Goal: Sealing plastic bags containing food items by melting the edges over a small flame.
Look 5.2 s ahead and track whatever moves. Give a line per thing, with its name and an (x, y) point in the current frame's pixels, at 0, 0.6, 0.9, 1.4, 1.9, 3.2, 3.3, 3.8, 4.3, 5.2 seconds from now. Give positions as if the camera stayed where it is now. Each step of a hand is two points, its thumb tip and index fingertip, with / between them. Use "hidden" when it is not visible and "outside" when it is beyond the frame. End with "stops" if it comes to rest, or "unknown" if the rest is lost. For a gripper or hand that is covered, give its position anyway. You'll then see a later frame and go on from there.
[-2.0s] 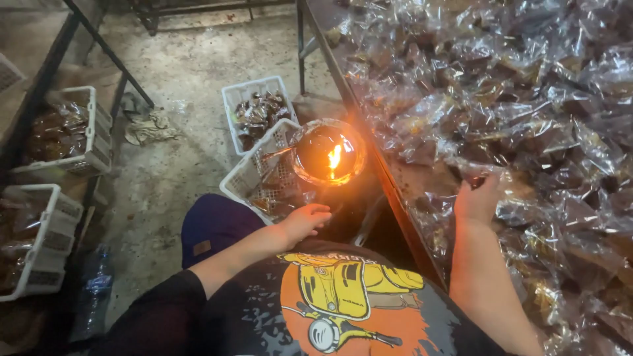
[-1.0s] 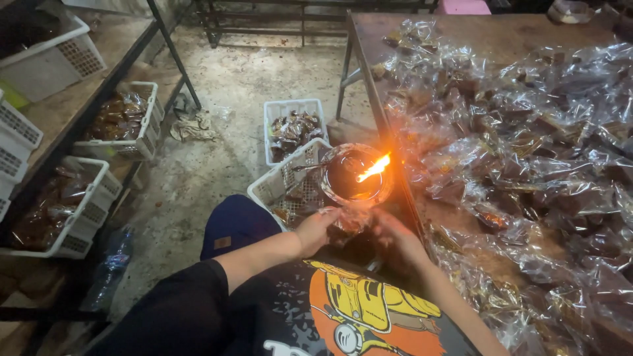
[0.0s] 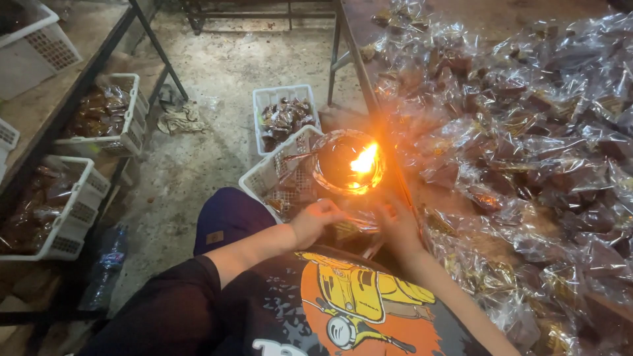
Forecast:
clear plastic bag of brown food: (356, 222) (346, 221) (354, 220) (347, 208) (359, 218) hidden hidden hidden hidden hidden
clear plastic bag of brown food: hidden hidden hidden hidden hidden (347, 212) (344, 212) (349, 212) (353, 227) (349, 208)
left hand: (345, 215)/(337, 216) (338, 205)/(334, 205) (361, 240)/(354, 225) (352, 206)/(355, 212) (364, 218)/(365, 223) (344, 220)/(342, 200) (343, 217)/(338, 204) (348, 206)/(355, 207) (346, 214)/(340, 215) (358, 216)/(352, 221)
right hand: (372, 206)/(380, 194) (365, 210)/(370, 219) (388, 194)/(385, 204) (395, 191)/(392, 188) (370, 199)/(367, 202) (367, 213)/(377, 203) (354, 220)/(359, 225) (365, 212)/(366, 216) (370, 211)/(404, 185) (382, 199)/(381, 195)

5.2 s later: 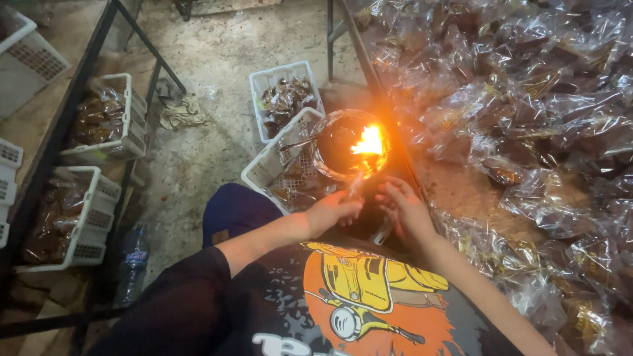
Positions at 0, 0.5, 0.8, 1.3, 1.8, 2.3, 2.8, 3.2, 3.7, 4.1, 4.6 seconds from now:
clear plastic bag of brown food: hidden hidden (498, 173) (498, 173) (474, 165) (348, 199) (348, 197) (347, 197) (351, 200) (347, 208) (351, 202)
left hand: (362, 204)/(357, 209) (363, 198)/(365, 198) (357, 205)/(353, 184) (351, 206)/(335, 191) (348, 207)/(347, 200) (353, 209)/(351, 182) (348, 197)/(344, 189) (351, 197)/(349, 194) (348, 204)/(346, 192) (348, 203)/(348, 201) (344, 201)/(344, 199)
right hand: (386, 183)/(386, 178) (380, 187)/(376, 184) (375, 191)/(374, 194) (435, 166)/(454, 157) (461, 172)/(479, 157) (360, 205)/(372, 173) (369, 199)/(370, 199) (366, 202)/(370, 193) (362, 206)/(366, 203) (359, 205)/(355, 195) (371, 191)/(378, 179)

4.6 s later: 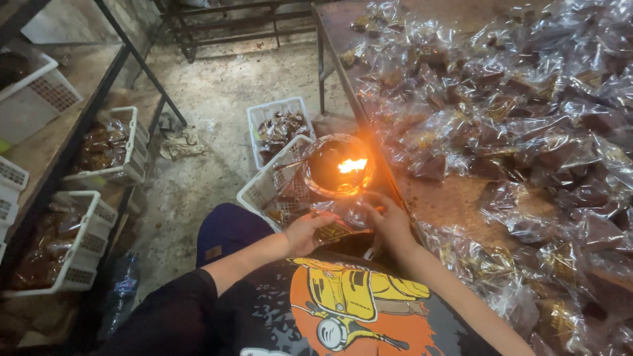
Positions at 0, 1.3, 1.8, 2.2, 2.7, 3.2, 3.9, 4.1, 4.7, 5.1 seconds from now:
clear plastic bag of brown food: (341, 218) (310, 230) (305, 225) (302, 223) (308, 228) (308, 228) (304, 229) (314, 227) (335, 225) (355, 229)
left hand: (335, 217)/(334, 216) (301, 225)/(297, 224) (297, 220)/(294, 219) (291, 220)/(288, 219) (298, 221)/(293, 219) (294, 223)/(289, 221) (297, 223)/(292, 221) (304, 218)/(302, 217) (328, 209)/(324, 212) (352, 241)/(344, 226)
right hand: (358, 205)/(365, 196) (382, 193)/(387, 194) (376, 141)/(391, 87) (382, 115)/(392, 69) (400, 224)/(426, 203) (401, 221)/(423, 209) (395, 213)/(426, 194) (390, 194)/(408, 171) (345, 221)/(352, 220) (366, 195)/(364, 205)

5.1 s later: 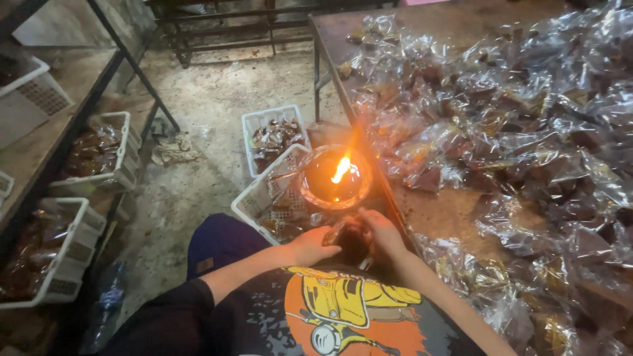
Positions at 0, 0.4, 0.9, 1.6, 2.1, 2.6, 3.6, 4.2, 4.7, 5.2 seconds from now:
clear plastic bag of brown food: (348, 239) (340, 239) (335, 231) (350, 236) (334, 238) hidden hidden hidden hidden hidden
clear plastic bag of brown food: hidden hidden (420, 176) (420, 176) (420, 176) (427, 176) (337, 222) (336, 229) (340, 232) (349, 232)
left hand: (344, 252)/(337, 237) (341, 256)/(340, 242) (341, 225)/(340, 237) (354, 228)/(350, 236) (338, 235)/(336, 222) (331, 241)/(328, 234) (333, 233)/(329, 217) (331, 216)/(327, 219) (350, 250)/(348, 229) (357, 254)/(350, 234)
right hand: (359, 206)/(357, 215) (352, 214)/(346, 210) (384, 205)/(375, 203) (348, 211)/(345, 212) (333, 231)/(336, 243) (426, 197)/(420, 177) (362, 211)/(372, 193) (342, 222)/(346, 235) (342, 227)/(342, 224) (356, 212)/(352, 212)

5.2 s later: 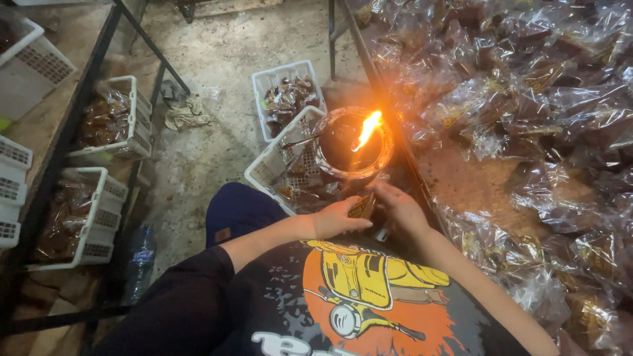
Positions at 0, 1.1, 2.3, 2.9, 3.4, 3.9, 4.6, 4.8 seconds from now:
clear plastic bag of brown food: (364, 206) (354, 190) hidden hidden hidden hidden hidden hidden
bunch of clear bags of brown food: hidden hidden hidden (613, 121) outside (616, 77) (548, 151) (541, 153)
left hand: (373, 225)/(366, 204) (351, 190)/(343, 174) (266, 201)/(264, 191) (235, 213)/(224, 195) (236, 220)/(223, 204) (221, 226)/(205, 213) (210, 240)/(193, 224) (207, 246)/(188, 230)
right hand: (371, 183)/(367, 183) (356, 190)/(356, 198) (408, 173)/(398, 179) (403, 170)/(419, 137) (597, 88)/outside (582, 95)/(617, 95) (535, 151)/(548, 150) (531, 152)/(545, 148)

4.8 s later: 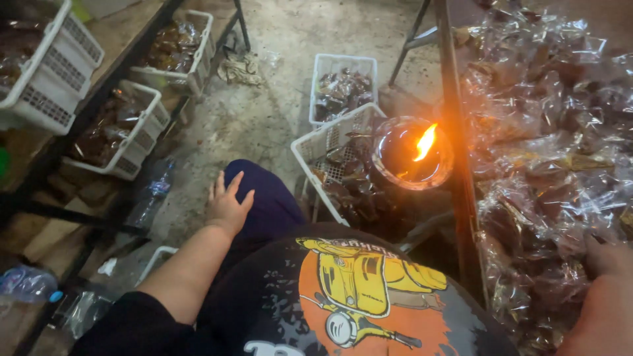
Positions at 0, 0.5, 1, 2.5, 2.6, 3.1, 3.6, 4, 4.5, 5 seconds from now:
clear plastic bag of brown food: hidden hidden hidden hidden hidden (632, 248) (615, 236) (424, 191) (397, 193) (393, 197)
left hand: (252, 193)/(241, 172) (254, 194)/(243, 176) (315, 208)/(315, 195) (313, 204)/(325, 190) (309, 205)/(318, 191) (291, 216)/(292, 206) (290, 215)/(291, 210) (408, 223)/(423, 168) (392, 193)/(390, 182) (396, 197)/(399, 182)
right hand: (581, 231)/(594, 234) (587, 242)/(597, 246) (585, 240)/(601, 255) (590, 239)/(607, 260) (591, 240)/(607, 242) (618, 259)/outside (596, 233)/(613, 233) (465, 148)/(423, 183) (417, 190)/(419, 191) (399, 198)/(406, 197)

